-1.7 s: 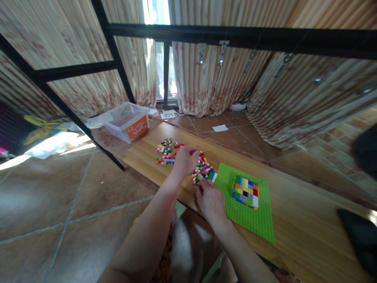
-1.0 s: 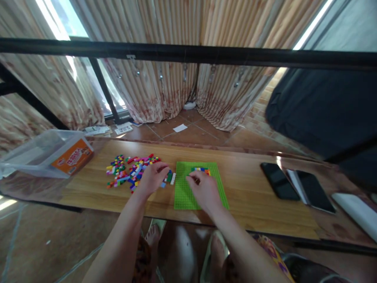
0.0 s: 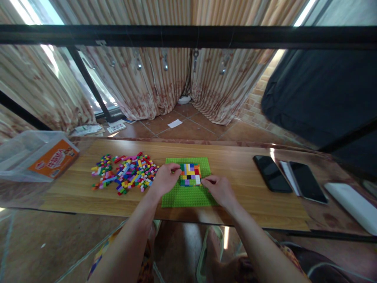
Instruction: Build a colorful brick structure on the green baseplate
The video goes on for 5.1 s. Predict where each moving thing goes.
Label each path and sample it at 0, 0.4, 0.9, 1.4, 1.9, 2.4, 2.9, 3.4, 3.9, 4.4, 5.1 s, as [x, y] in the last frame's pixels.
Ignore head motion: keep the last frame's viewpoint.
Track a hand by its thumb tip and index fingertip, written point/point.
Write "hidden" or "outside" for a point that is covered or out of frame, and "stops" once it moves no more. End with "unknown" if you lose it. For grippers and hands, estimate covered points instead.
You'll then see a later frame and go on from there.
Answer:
right hand: [203, 179]/[200, 183] [205, 179]/[201, 183] [203, 179]/[200, 182] [203, 178]/[200, 178] [202, 180]/[198, 179] [201, 177]/[199, 177] [202, 180]/[198, 178] [203, 180]/[197, 176] [203, 181]/[197, 174] stops

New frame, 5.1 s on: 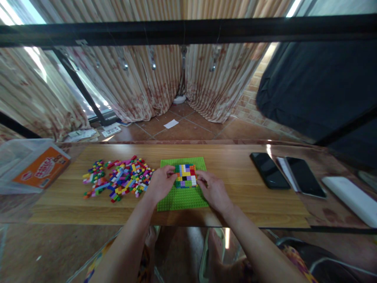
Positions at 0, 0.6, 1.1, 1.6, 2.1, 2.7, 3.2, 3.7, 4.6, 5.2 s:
right hand: [199, 181]/[194, 174] [199, 178]/[196, 171] [198, 178]/[196, 173] [199, 178]/[196, 171] [200, 184]/[197, 181] [201, 182]/[196, 183] [199, 181]/[195, 184] [200, 181]/[196, 184] [199, 183]/[194, 184] [200, 180]/[195, 181]

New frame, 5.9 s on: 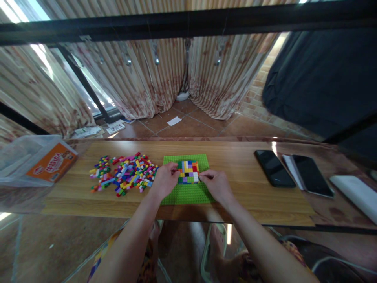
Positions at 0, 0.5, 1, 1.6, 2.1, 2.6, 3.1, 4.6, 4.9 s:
left hand: [178, 171]/[180, 166] [177, 171]/[180, 166] [135, 157]/[137, 154] [126, 160]/[130, 157] [131, 160]/[135, 158] [171, 170]/[174, 165] [180, 171]/[179, 166] stops
right hand: [200, 176]/[197, 177] [208, 167]/[205, 173] [165, 192]/[161, 194] [139, 196]/[145, 195] [141, 189]/[139, 190] [207, 175]/[203, 177] [202, 181]/[200, 175] [199, 179]/[198, 174] [201, 182]/[199, 175]

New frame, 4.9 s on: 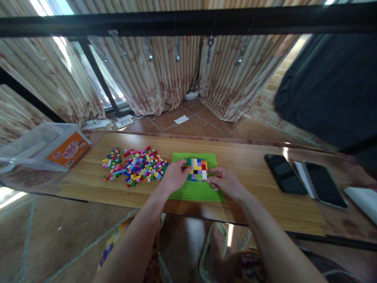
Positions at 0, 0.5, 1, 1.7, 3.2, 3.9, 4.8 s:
left hand: [188, 169]/[189, 164] [185, 170]/[188, 167] [177, 167]/[181, 164] [187, 170]/[188, 170] [187, 171]/[188, 175] [187, 170]/[189, 174] [140, 165]/[146, 164]
right hand: [209, 180]/[208, 173] [210, 178]/[208, 177] [205, 189]/[205, 192] [209, 179]/[207, 181] [208, 178]/[207, 179] [207, 178]/[206, 177] [205, 168]/[206, 168]

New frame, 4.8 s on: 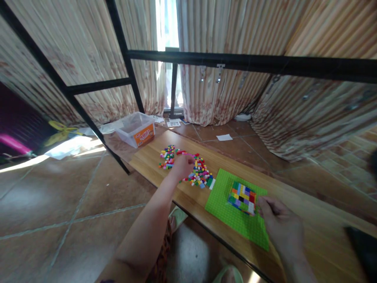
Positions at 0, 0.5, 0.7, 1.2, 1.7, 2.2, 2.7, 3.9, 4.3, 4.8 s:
long light blue brick: hidden hidden hidden hidden [199, 168] [224, 182] [271, 208] [256, 207] stops
left hand: [192, 166]/[196, 167] [189, 175]/[194, 173] [192, 176]/[195, 174] [193, 178]/[193, 178] [199, 174]/[200, 175] [226, 185]/[225, 184] [236, 183]/[233, 182] [252, 203]/[242, 178] stops
right hand: [260, 200]/[257, 200] [216, 194]/[213, 193] [211, 193]/[207, 192] [212, 193]/[208, 192] [214, 192]/[211, 192] [218, 189]/[223, 177] [268, 216]/[265, 203] [256, 214]/[254, 200] [261, 215]/[257, 200] [252, 219]/[252, 199]

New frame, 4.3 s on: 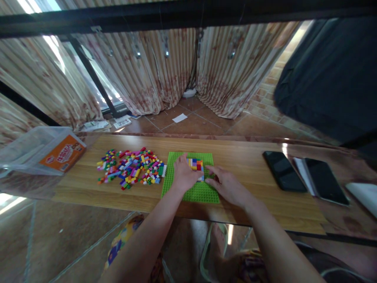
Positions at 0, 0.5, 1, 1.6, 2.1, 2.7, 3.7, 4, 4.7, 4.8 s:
magenta brick: hidden hidden hidden hidden hidden hidden [133, 161] [140, 158] [153, 156] [154, 157]
left hand: [200, 173]/[187, 154] [200, 172]/[186, 155] [184, 162]/[177, 150] [106, 155]/[102, 153] [73, 164]/[66, 162] [64, 168]/[57, 166] [100, 155]/[102, 153] [138, 152]/[143, 158] [154, 158]/[155, 157] [155, 158]/[156, 159]
right hand: [208, 179]/[203, 168] [204, 186]/[200, 169] [214, 171]/[211, 164] [160, 186]/[157, 184] [154, 181]/[152, 177] [139, 179]/[133, 172] [129, 165]/[135, 159] [140, 163]/[144, 155] [153, 155]/[155, 161] [154, 156]/[155, 160]

